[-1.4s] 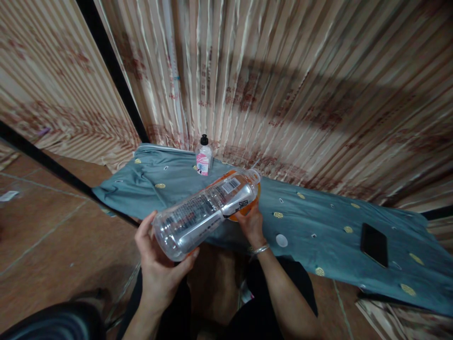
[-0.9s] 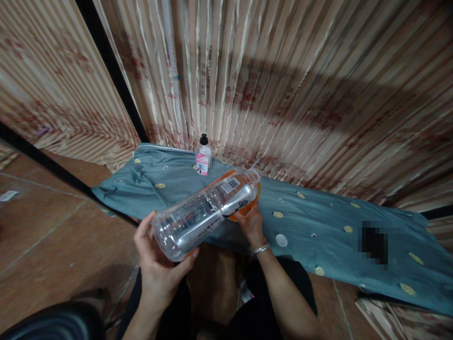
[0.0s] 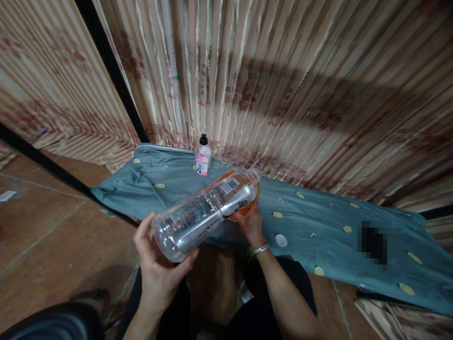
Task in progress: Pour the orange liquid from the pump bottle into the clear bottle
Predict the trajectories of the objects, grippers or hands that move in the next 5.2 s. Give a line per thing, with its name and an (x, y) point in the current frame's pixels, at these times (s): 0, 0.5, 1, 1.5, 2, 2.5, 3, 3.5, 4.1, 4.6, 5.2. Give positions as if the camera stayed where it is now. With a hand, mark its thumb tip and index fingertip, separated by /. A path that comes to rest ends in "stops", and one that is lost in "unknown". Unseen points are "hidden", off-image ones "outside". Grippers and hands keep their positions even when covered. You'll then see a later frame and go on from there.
left hand: (198, 243)/(156, 214) (198, 244)/(155, 214) (197, 244)/(155, 215) (198, 244)/(155, 215) (199, 243)/(156, 213) (200, 244)/(162, 211) stops

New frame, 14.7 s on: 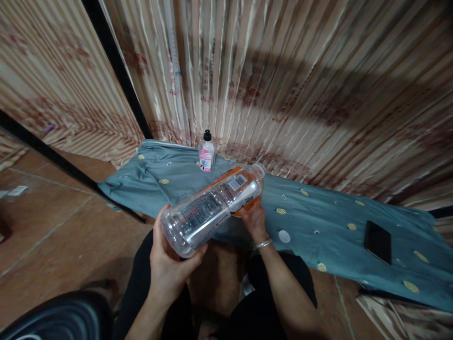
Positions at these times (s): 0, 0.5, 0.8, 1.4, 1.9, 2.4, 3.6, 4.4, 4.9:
left hand: (206, 239)/(170, 205) (206, 239)/(170, 206) (205, 240)/(170, 208) (206, 238)/(170, 206) (205, 240)/(170, 207) (205, 240)/(170, 207) (201, 239)/(169, 207) (200, 236)/(168, 207) (198, 234)/(168, 207)

